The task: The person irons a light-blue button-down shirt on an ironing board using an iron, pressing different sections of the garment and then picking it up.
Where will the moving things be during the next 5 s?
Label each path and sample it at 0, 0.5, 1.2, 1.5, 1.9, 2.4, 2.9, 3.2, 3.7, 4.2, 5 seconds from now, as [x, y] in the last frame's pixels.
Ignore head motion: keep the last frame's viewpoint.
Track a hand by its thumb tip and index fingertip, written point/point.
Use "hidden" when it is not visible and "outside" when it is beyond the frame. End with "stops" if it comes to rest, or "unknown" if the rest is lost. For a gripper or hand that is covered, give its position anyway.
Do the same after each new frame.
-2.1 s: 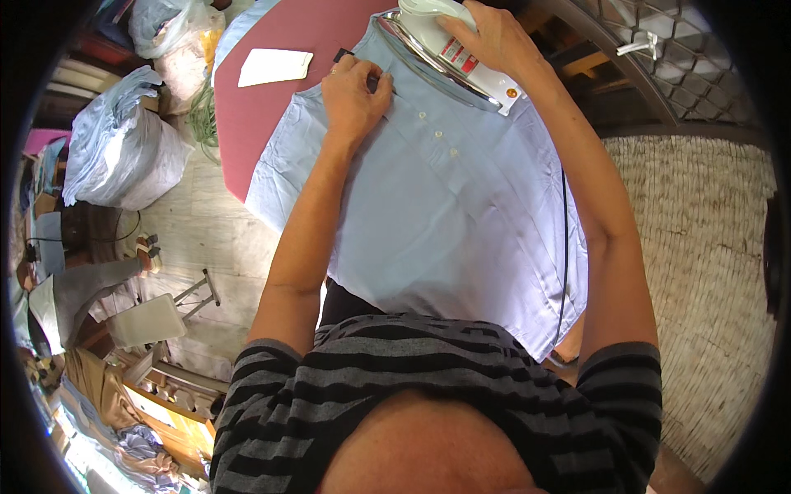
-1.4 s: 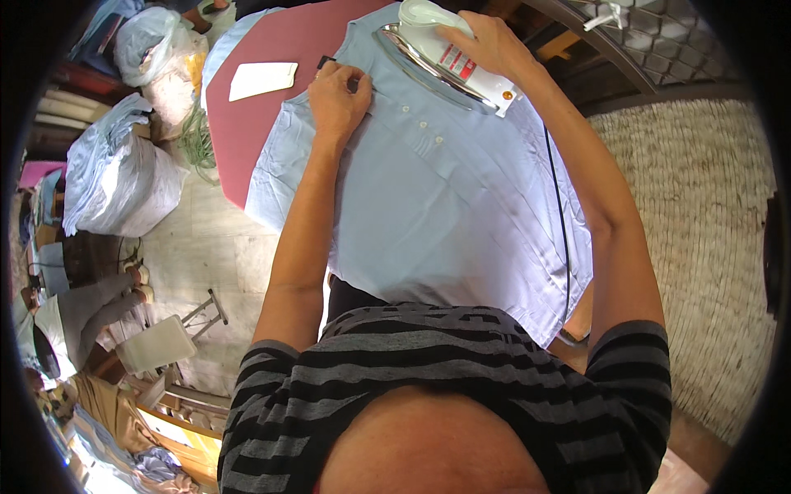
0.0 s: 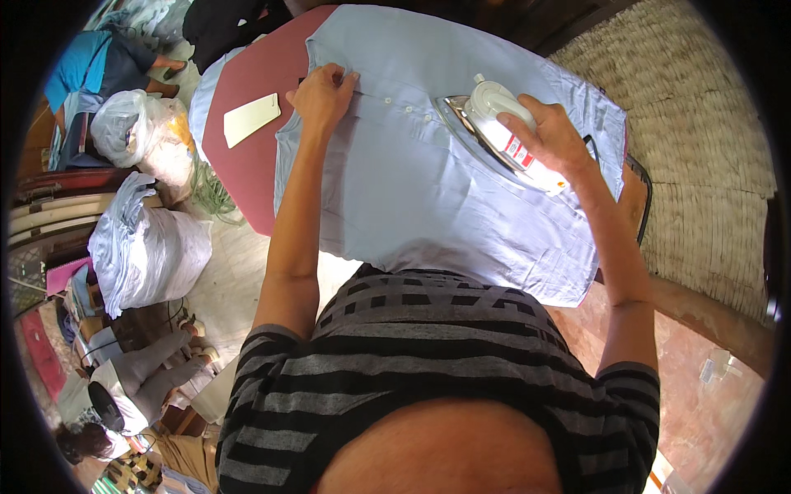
white electric iron: [507, 138] [468, 90] [544, 173] [524, 211] [471, 187] [443, 177] [434, 169] [444, 172] [429, 172] [415, 170] [396, 161]
light-blue buttoned shirt: [445, 161] [434, 156] [442, 154] [447, 156] [443, 144] [435, 132] [426, 129] [427, 127] [432, 127] [428, 120] [425, 126]
left hand: [355, 74]/[339, 75] [353, 75]/[341, 78] [339, 105]/[324, 103] [329, 93]/[315, 98] [326, 95]/[317, 98] [330, 93]/[322, 98] [334, 93]/[324, 98] [330, 95]/[321, 99] [330, 95]/[321, 99] [335, 97]/[326, 99] [336, 97]/[326, 96]
right hand: [501, 118]/[515, 119] [461, 81]/[478, 68] [544, 149]/[557, 153] [530, 199]/[541, 195] [472, 172]/[485, 173] [442, 165]/[458, 169] [433, 154]/[448, 161] [442, 161]/[453, 162] [429, 157]/[438, 166] [418, 155]/[429, 167] [399, 153]/[411, 155]

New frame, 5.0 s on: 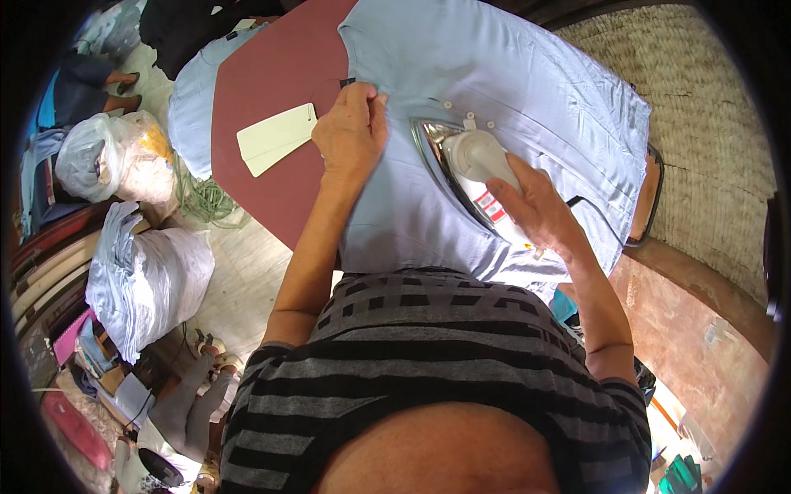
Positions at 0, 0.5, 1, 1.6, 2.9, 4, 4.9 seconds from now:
white electric iron: [480, 183] [517, 222] [540, 248] [429, 193] [392, 187] [361, 199] [368, 205]
light-blue buttoned shirt: [494, 136] [507, 155] [502, 161] [473, 155] [489, 234] [490, 225] [494, 192]
left hand: [384, 98]/[371, 97] [403, 107]/[395, 93] [401, 168]/[401, 145] [328, 148]/[313, 142] [330, 232]/[333, 245] [333, 227]/[334, 243] [327, 239]/[328, 254]
right hand: [490, 179]/[490, 173] [525, 214]/[526, 211] [556, 242]/[556, 244] [430, 186]/[442, 176] [355, 181]/[363, 155] [325, 201]/[328, 173] [348, 200]/[358, 180]

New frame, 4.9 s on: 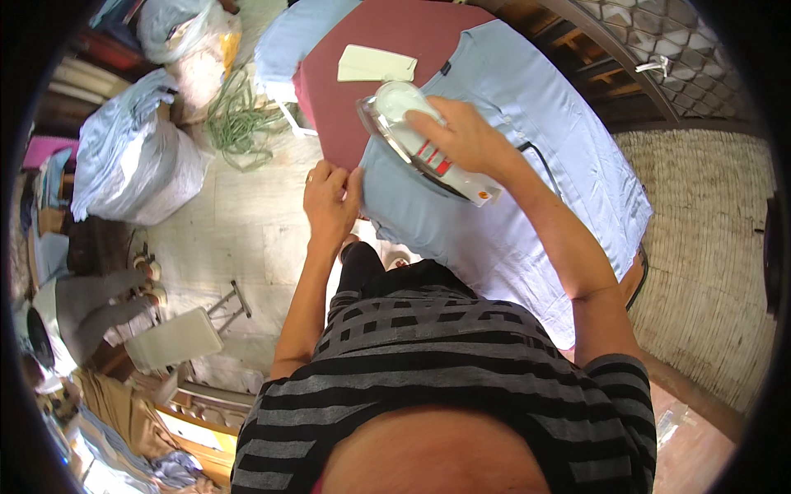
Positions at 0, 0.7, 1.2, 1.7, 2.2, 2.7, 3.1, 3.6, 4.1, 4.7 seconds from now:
white electric iron: [423, 142] [561, 120] [511, 57] [533, 66] [513, 69] [522, 79] [522, 81] [540, 86] [520, 80] [483, 81]
light-blue buttoned shirt: [519, 191] [522, 153] [522, 153] [522, 153] [518, 174] [514, 170] [517, 162] [517, 158] [513, 147] [496, 147]
left hand: [355, 169]/[347, 185] [422, 60]/[415, 48] [393, 58]/[382, 38] [509, 138]/[516, 122] [536, 193]/[544, 182] [539, 194]/[545, 187] [490, 137]/[493, 126] [455, 93]/[453, 89] [409, 96]/[393, 90] [390, 95]/[383, 90]
right hand: [417, 121]/[423, 124] [571, 95]/[566, 111] [505, 29]/[510, 41] [526, 38]/[525, 50] [506, 43]/[503, 47] [518, 55]/[517, 64] [520, 58]/[525, 63] [556, 77]/[556, 78] [533, 76]/[532, 72] [493, 77]/[494, 73]

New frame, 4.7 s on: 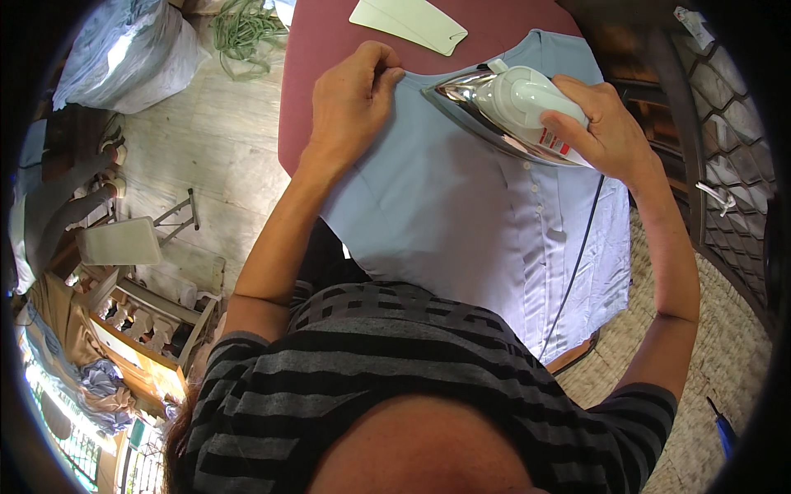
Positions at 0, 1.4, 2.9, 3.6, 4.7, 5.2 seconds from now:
white electric iron: [525, 114] [409, 201] [392, 197] [419, 180] [409, 195] [423, 161]
light-blue buttoned shirt: [494, 210] [509, 238] [522, 239] [532, 223] [524, 213] [527, 211]
left hand: [396, 72]/[390, 63] [326, 119]/[327, 107] [502, 115]/[503, 111] [503, 116]/[505, 114] [505, 116]/[506, 112] [509, 108]/[511, 108]
right hand: [542, 119]/[546, 110] [414, 193]/[434, 176] [406, 204]/[406, 208] [441, 188]/[453, 184] [442, 205]/[418, 223] [466, 169]/[437, 193]

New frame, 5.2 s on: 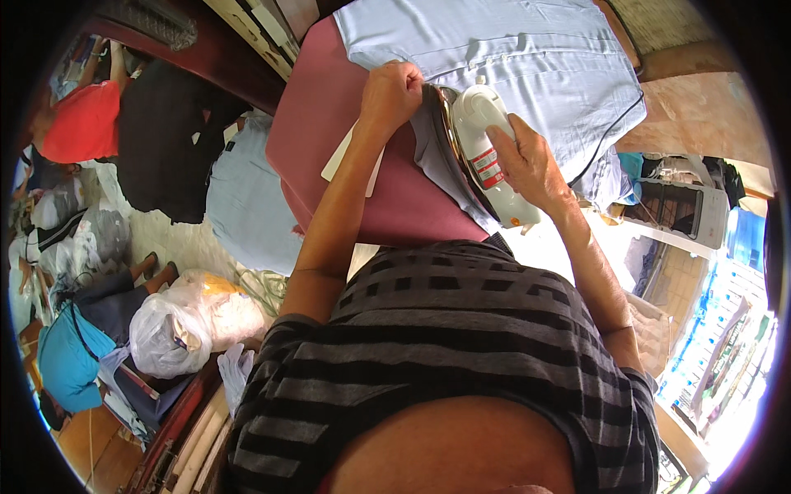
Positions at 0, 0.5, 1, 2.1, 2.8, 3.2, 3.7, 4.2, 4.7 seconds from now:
white electric iron: [483, 156] [488, 154] [493, 149] [505, 21] [413, 34] [429, 24] [430, 63] [427, 61] [433, 66]
left hand: [419, 79]/[417, 77] [423, 134]/[425, 117] [409, 130]/[408, 112] [497, 126]/[471, 97] [524, 137]/[491, 103] [507, 125]/[469, 103] [412, 167]/[402, 177] [405, 168]/[403, 175] [405, 173]/[402, 179]
right hand: [492, 129]/[504, 147] [497, 125]/[509, 146] [502, 125]/[512, 145] [495, 0]/outside [384, 31]/[386, 23] [414, 20]/[409, 13] [428, 71]/[410, 51] [428, 71]/[409, 55] [435, 79]/[410, 62]

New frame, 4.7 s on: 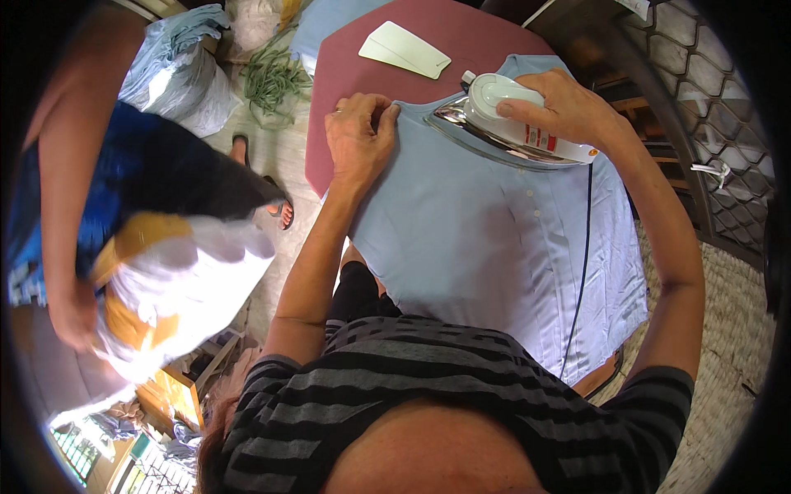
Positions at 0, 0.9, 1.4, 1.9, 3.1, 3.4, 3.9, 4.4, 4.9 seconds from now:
white electric iron: [517, 121] [485, 138] [412, 162] [497, 189] [488, 254] [455, 259] [469, 228] [468, 223] [457, 268]
light-blue buttoned shirt: [507, 228] [502, 230] [516, 227] [527, 221] [527, 221] [518, 227] [522, 228] [532, 220] [521, 226]
left hand: [395, 109]/[387, 107] [381, 116]/[373, 116] [354, 168]/[341, 164] [338, 162]/[335, 154] [443, 102]/[448, 99] [482, 133]/[489, 129] [488, 129]/[495, 124] [456, 130]/[467, 120] [469, 132]/[490, 122]
right hand: [503, 109]/[517, 107] [469, 124]/[489, 114] [400, 153]/[426, 138] [535, 171]/[522, 190] [521, 254]/[506, 272] [476, 266]/[475, 285] [479, 247]/[495, 223] [500, 231]/[486, 249] [481, 274]/[474, 283]

